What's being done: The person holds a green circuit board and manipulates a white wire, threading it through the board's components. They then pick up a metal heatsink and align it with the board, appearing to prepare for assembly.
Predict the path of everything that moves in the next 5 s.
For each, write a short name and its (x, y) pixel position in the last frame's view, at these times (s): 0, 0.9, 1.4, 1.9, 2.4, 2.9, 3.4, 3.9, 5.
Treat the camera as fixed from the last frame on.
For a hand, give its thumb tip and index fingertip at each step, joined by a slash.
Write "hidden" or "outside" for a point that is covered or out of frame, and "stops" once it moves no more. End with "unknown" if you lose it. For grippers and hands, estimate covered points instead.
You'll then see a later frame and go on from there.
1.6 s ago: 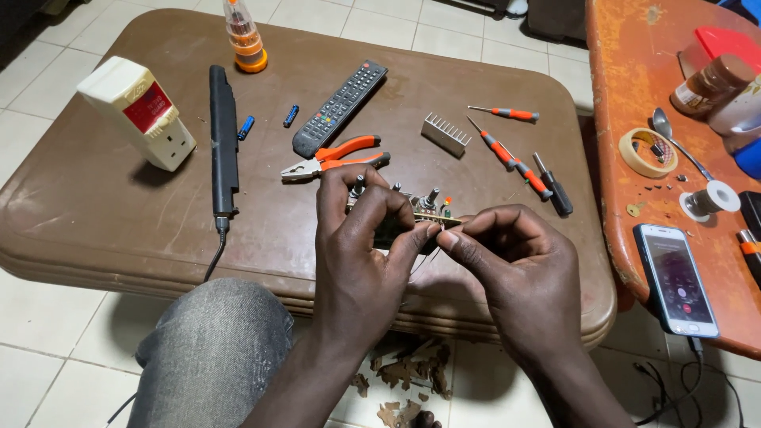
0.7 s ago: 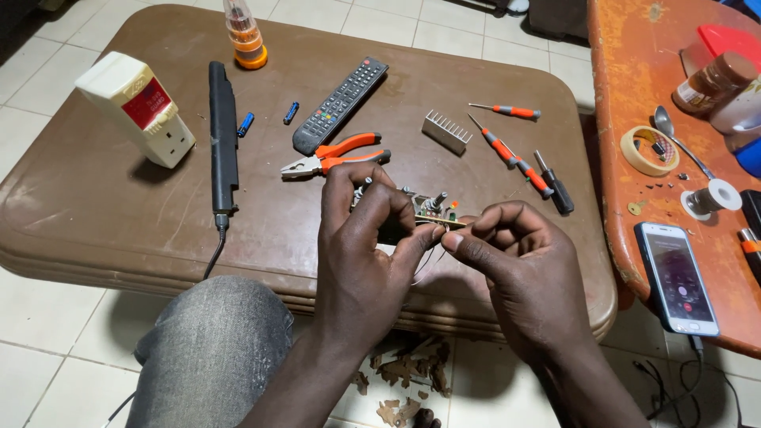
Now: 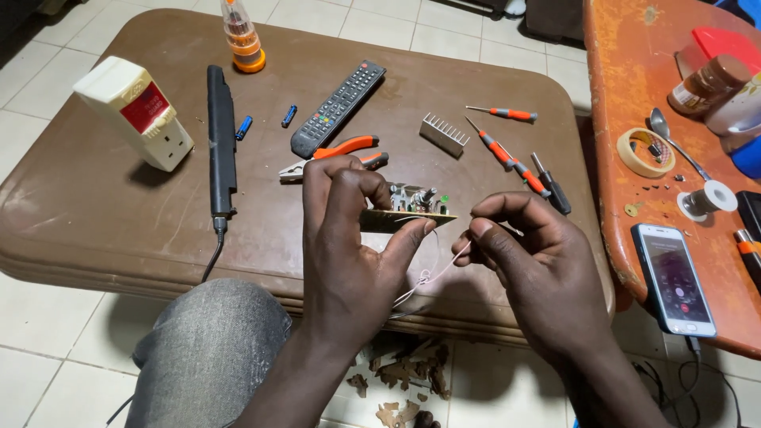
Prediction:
green and brown circuit board: (398, 215) (395, 234) (396, 239) (397, 239) (396, 240) (395, 236) (393, 238) (389, 235) (381, 231)
thin white wire: (426, 278) (423, 284) (421, 284) (419, 284) (418, 284) (412, 283) (407, 284) (403, 283) (395, 280)
left hand: (427, 217)/(385, 207) (410, 216)/(361, 208) (413, 221)/(366, 212) (415, 222)/(370, 214) (416, 225)/(368, 214) (414, 222)/(367, 213) (412, 223)/(364, 215) (410, 217)/(356, 212) (399, 212)/(350, 208)
right hand: (480, 226)/(478, 217) (458, 231)/(479, 224) (453, 230)/(473, 226) (453, 231)/(472, 228) (454, 230)/(473, 227) (448, 233)/(465, 229) (447, 234)/(460, 231) (445, 234)/(460, 231) (443, 243)/(453, 242)

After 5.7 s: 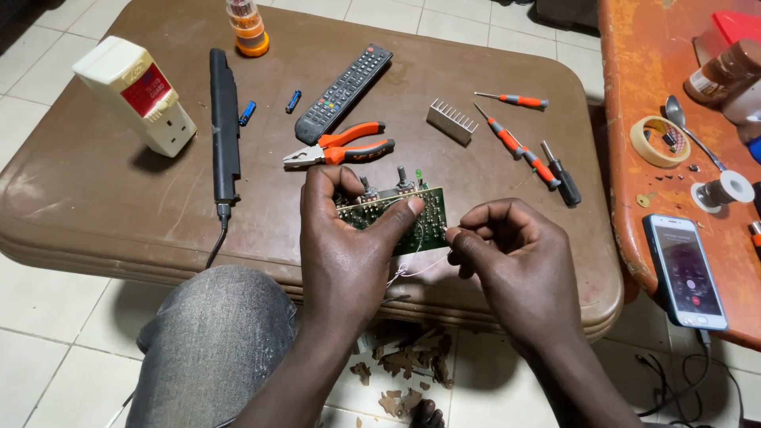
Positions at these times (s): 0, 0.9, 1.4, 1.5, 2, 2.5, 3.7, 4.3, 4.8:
thin white wire: (402, 270) (395, 266) (394, 266) (393, 266) (392, 265) (387, 261) (390, 265) (385, 263) (379, 264)
left hand: (412, 201)/(359, 199) (392, 190)/(340, 192) (396, 191)/(344, 193) (393, 191)/(340, 194) (394, 191)/(342, 194) (393, 191)/(340, 193) (394, 195)/(339, 196) (386, 191)/(335, 200) (380, 188)/(333, 200)
right hand: (450, 230)/(463, 229) (449, 237)/(458, 233) (450, 236)/(459, 234) (450, 236)/(459, 234) (446, 240)/(455, 237) (434, 235)/(455, 235) (430, 239)/(452, 242) (423, 244)/(441, 246) (415, 250)/(432, 249)

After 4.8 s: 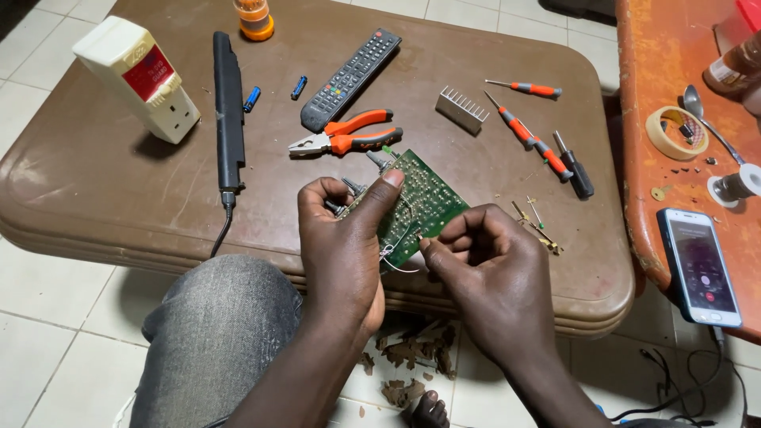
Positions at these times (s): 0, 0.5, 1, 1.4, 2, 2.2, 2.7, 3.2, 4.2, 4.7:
green and brown circuit board: (404, 206) (402, 204) (416, 205) (416, 205) (432, 216) (457, 205) (451, 184) (439, 177) (468, 180) (466, 190)
thin white wire: (389, 256) (395, 253) (420, 254) (411, 249) (418, 255) (444, 242) (441, 243) (438, 243) (402, 280) (398, 287)
left hand: (391, 177)/(342, 189) (388, 178)/(346, 189) (389, 184)/(379, 181) (406, 193)/(389, 186) (412, 194)/(407, 169) (450, 216)/(449, 196) (445, 223)/(464, 201) (388, 175)/(368, 136) (400, 163)/(410, 140) (418, 181)/(409, 150)
right hand: (426, 242)/(444, 240) (435, 230)/(455, 219) (478, 207)/(477, 203) (441, 226)/(437, 224) (461, 214)/(461, 208) (483, 191)/(475, 211) (481, 202)/(479, 211) (497, 195)/(491, 194) (501, 201)/(490, 205) (500, 215)/(486, 231)

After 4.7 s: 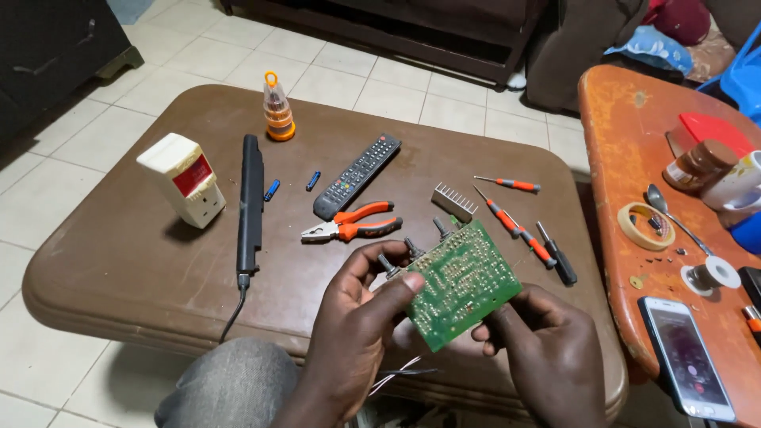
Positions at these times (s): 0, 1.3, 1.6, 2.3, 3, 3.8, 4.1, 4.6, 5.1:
green and brown circuit board: (459, 283) (462, 273) (437, 272) (445, 276) (456, 277) (458, 276) (445, 276) (446, 288) (455, 287)
thin white wire: (398, 371) hidden (424, 340) (424, 344) (420, 353) (416, 363) (417, 352) (411, 351) hidden
left hand: (417, 277)/(409, 247) (416, 309)/(431, 323) (420, 285)/(378, 271) (436, 290)/(415, 265) (457, 318)/(455, 306) (424, 275)/(436, 267) (401, 283)/(405, 276) (423, 297)/(432, 261) (432, 294)/(435, 269)
right hand: (490, 304)/(478, 319) (491, 302)/(483, 310) (480, 307)/(481, 274) (470, 303)/(472, 299) (515, 296)/(518, 293) (523, 307)/(533, 299) (504, 317)/(512, 306) (509, 322)/(515, 309) (511, 312)/(522, 301)

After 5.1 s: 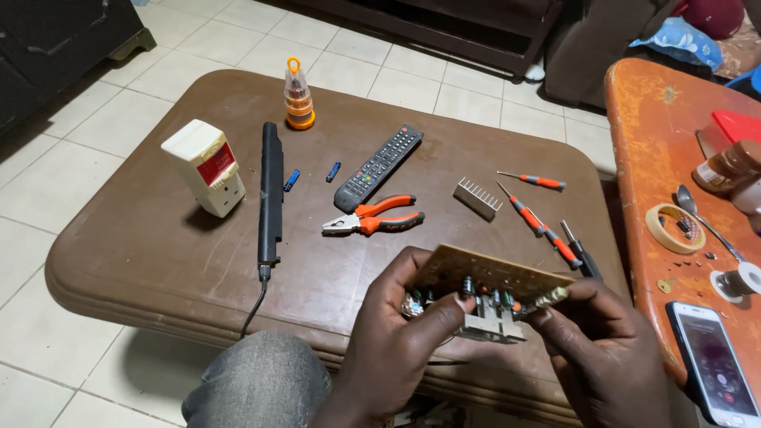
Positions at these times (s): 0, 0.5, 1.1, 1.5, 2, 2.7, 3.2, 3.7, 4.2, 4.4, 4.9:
green and brown circuit board: (485, 289) (487, 299) (475, 292) (444, 261) (409, 246) (403, 249) (467, 275) (479, 263) (414, 253) (404, 249) (391, 249)
thin white wire: hidden hidden hidden (440, 337) (432, 339) (416, 365) stops
left hand: (468, 297)/(468, 270) (465, 314)/(458, 294) (461, 294)/(447, 282) (434, 271)/(428, 241) (399, 260)/(392, 254) (389, 260)/(389, 243) (447, 282)/(453, 271) (457, 282)/(447, 267) (390, 247)/(381, 250) (388, 244)/(370, 228) (378, 241)/(358, 232)
right hand: (540, 316)/(553, 305) (523, 304)/(515, 288) (503, 316)/(501, 310) (499, 312)/(497, 315) (510, 301)/(510, 307) (494, 317)/(482, 292) (508, 297)/(497, 284) (498, 296)/(503, 296) (481, 315)/(483, 299) (494, 309)/(500, 292) (488, 219)/(493, 186)

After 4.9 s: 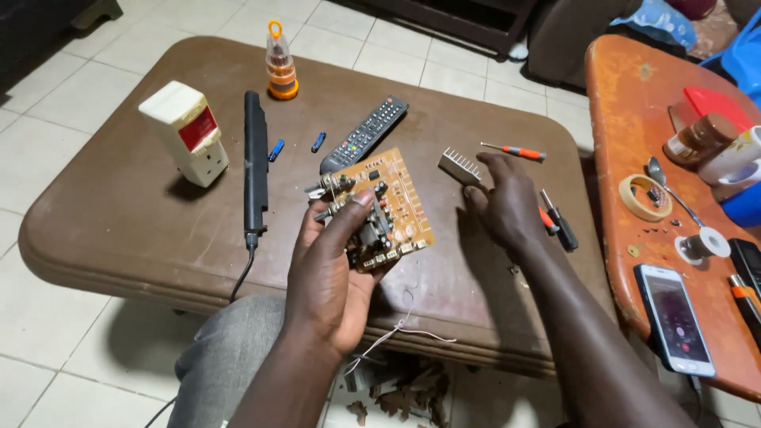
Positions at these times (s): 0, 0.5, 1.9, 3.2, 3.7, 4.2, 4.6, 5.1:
green and brown circuit board: (379, 209) (373, 207) (416, 280) (426, 289) (448, 311) (436, 304) (440, 305) (450, 309)
finned metal heatsink: (460, 168) (455, 144) (546, 302) (529, 297) (551, 332) (529, 318) (512, 308) (498, 304)
left hand: (367, 200)/(346, 194) (364, 199)/(345, 188) (402, 267)/(391, 242) (433, 285)/(421, 248) (448, 298)/(445, 269) (444, 290)/(436, 272) (450, 292)/(440, 272) (462, 302)/(455, 276)
right hand: (473, 190)/(478, 157) (472, 156)/(470, 140) (570, 311)/(544, 313) (524, 316)/(555, 289) (579, 326)/(576, 255) (522, 316)/(526, 282) (528, 304)/(518, 289) (501, 304)/(501, 289)

